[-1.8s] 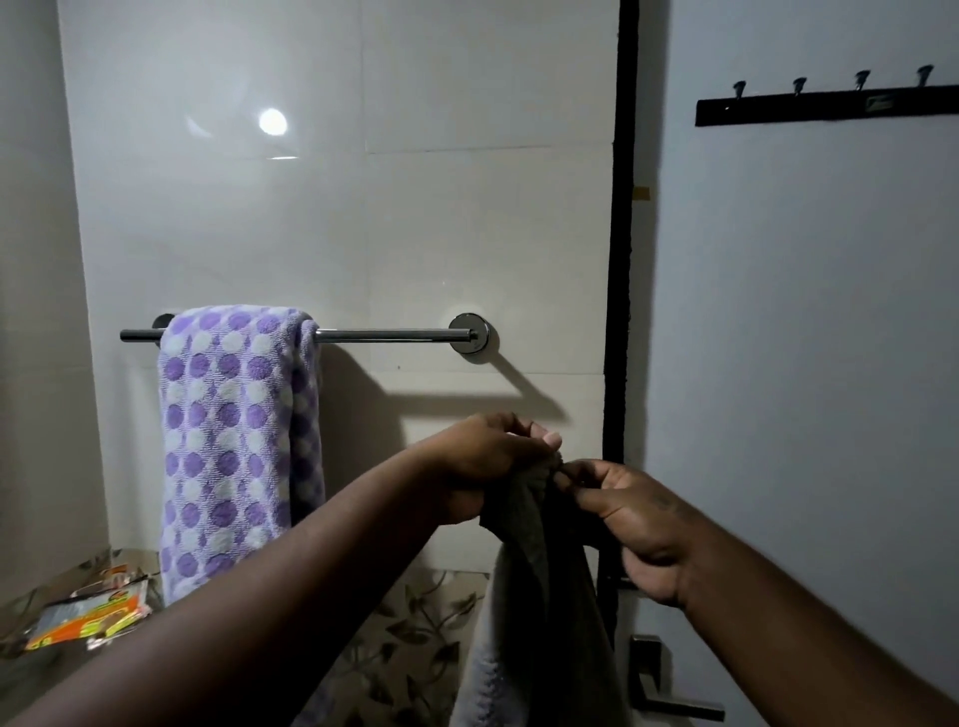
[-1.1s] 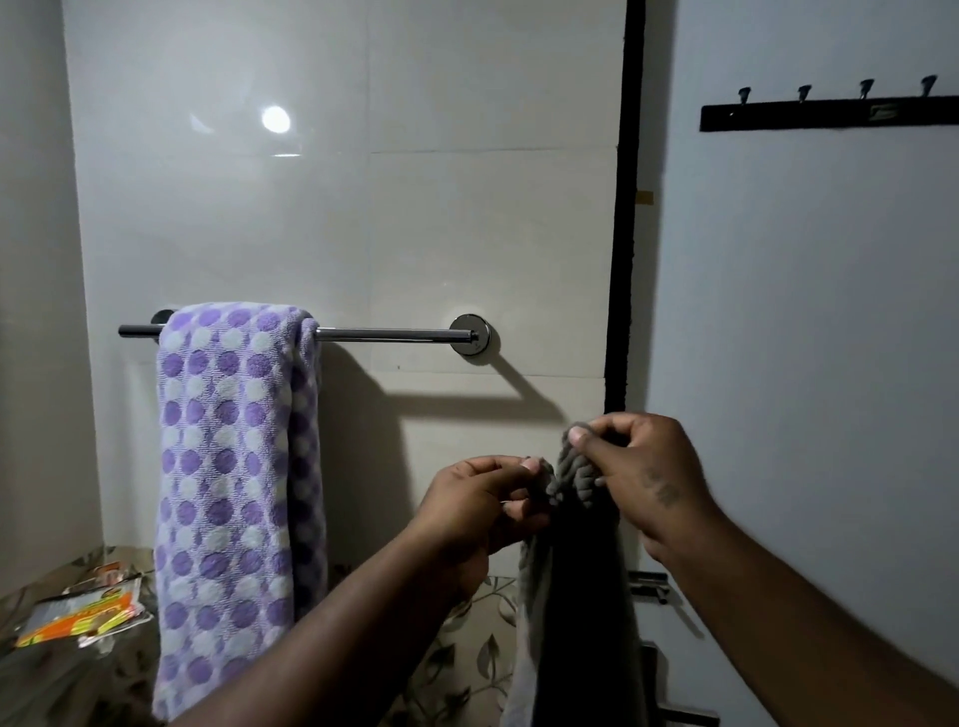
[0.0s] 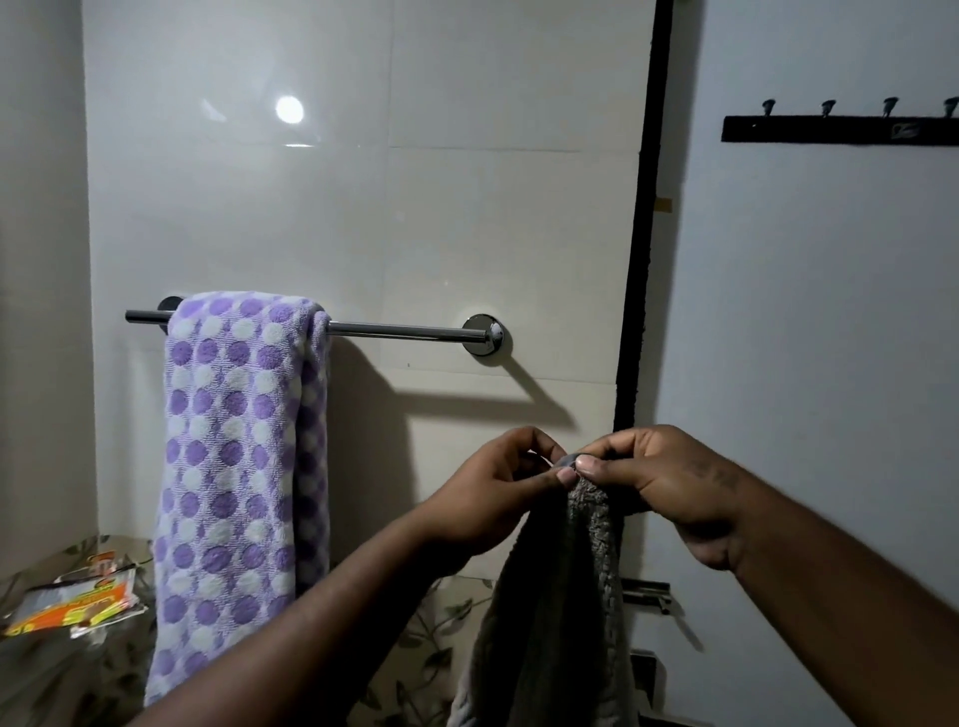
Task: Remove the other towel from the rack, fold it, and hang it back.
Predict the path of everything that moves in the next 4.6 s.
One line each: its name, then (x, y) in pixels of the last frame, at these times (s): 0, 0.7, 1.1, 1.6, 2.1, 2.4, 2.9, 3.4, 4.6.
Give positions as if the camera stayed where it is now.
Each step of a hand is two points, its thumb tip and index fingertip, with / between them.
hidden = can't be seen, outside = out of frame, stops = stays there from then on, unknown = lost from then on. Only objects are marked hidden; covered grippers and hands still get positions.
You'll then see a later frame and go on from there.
grey ribbed towel: (554, 607) (626, 574) (607, 591) (595, 587) (592, 580) (577, 615) (590, 597) (612, 580) (495, 616)
left hand: (572, 472)/(563, 467) (596, 528)/(572, 552) (568, 488)/(530, 495) (534, 489)/(515, 506) (534, 494)/(503, 513) (550, 493)/(540, 492) (493, 543)/(518, 503) (451, 607)/(456, 602) (346, 541)/(346, 546)
right hand: (574, 466)/(563, 477) (626, 389)/(621, 400) (563, 441)/(575, 415) (581, 434)/(604, 448) (590, 412)/(613, 420) (555, 524)/(519, 432) (593, 452)/(600, 439) (637, 405)/(643, 397) (617, 474)/(619, 472)

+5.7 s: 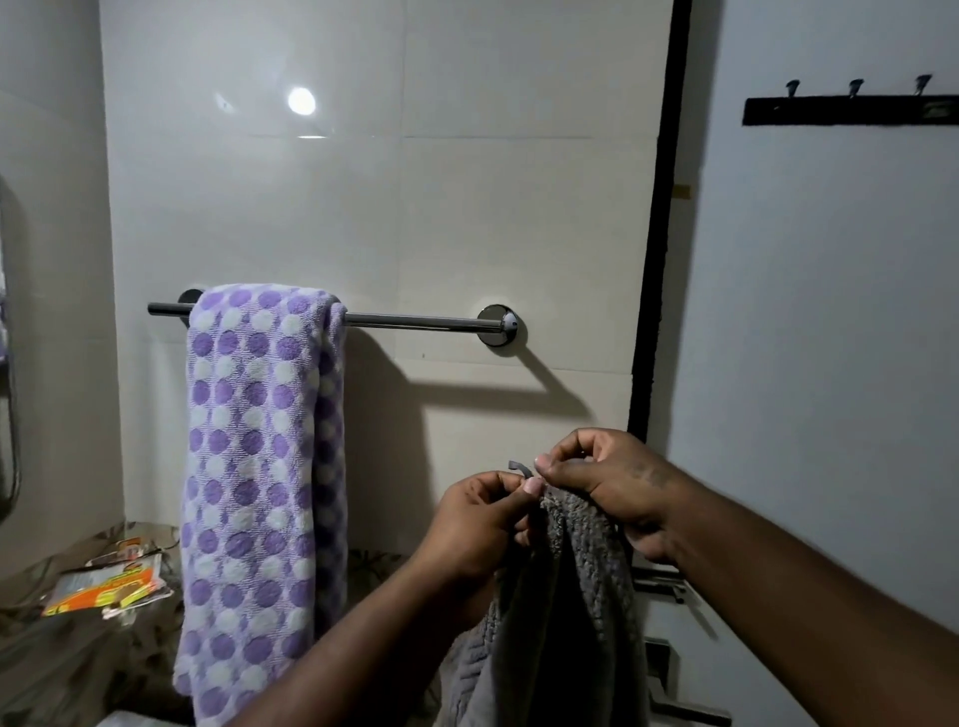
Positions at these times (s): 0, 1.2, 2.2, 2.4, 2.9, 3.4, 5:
grey ribbed towel: (554, 607) (542, 641) (597, 565) (592, 565) (489, 561) (491, 558) (432, 435)
left hand: (542, 485)/(538, 501) (565, 489)/(573, 509) (566, 579)/(530, 551) (517, 631)/(515, 602) (394, 420)/(358, 432) (384, 371)/(386, 379) (460, 245)/(443, 218)
right hand: (534, 473)/(547, 472) (567, 512)/(556, 485) (634, 380)/(644, 363) (658, 362)/(672, 347) (666, 423)/(669, 406) (632, 447)/(613, 426) (510, 267)/(538, 240)

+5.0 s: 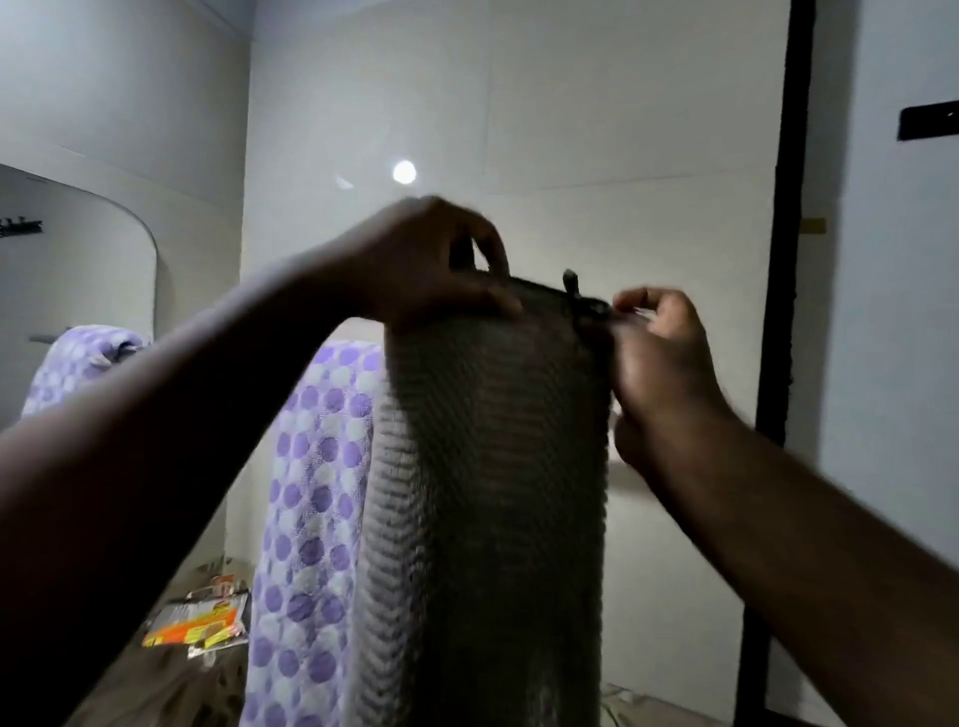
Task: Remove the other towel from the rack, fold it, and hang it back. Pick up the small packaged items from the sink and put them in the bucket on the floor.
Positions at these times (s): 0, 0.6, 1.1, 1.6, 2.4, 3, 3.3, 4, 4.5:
grey ribbed towel: (494, 510) (484, 482) (483, 515) (492, 546) (476, 527) stops
left hand: (521, 303)/(506, 274) (486, 361)/(486, 364) (482, 361)/(485, 370) (492, 343)/(480, 340) (451, 557)/(447, 497) (265, 672)/(243, 602) (170, 642)/(149, 614) (165, 622)/(148, 627) (200, 636)/(189, 632)
right hand: (582, 325)/(616, 293) (539, 301)/(534, 282) unknown

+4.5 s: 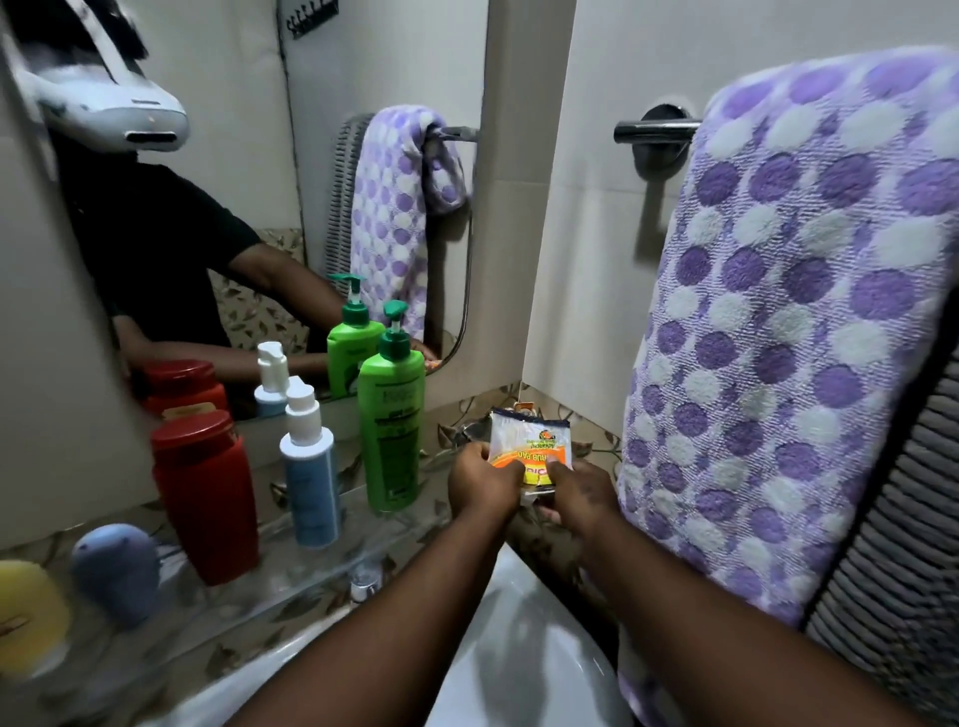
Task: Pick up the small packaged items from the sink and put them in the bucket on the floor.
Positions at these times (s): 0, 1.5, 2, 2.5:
small orange and silver packets: (530, 450) outside outside outside
left hand: (523, 467)/(509, 457) outside outside outside
right hand: (549, 463)/(543, 470) outside outside outside

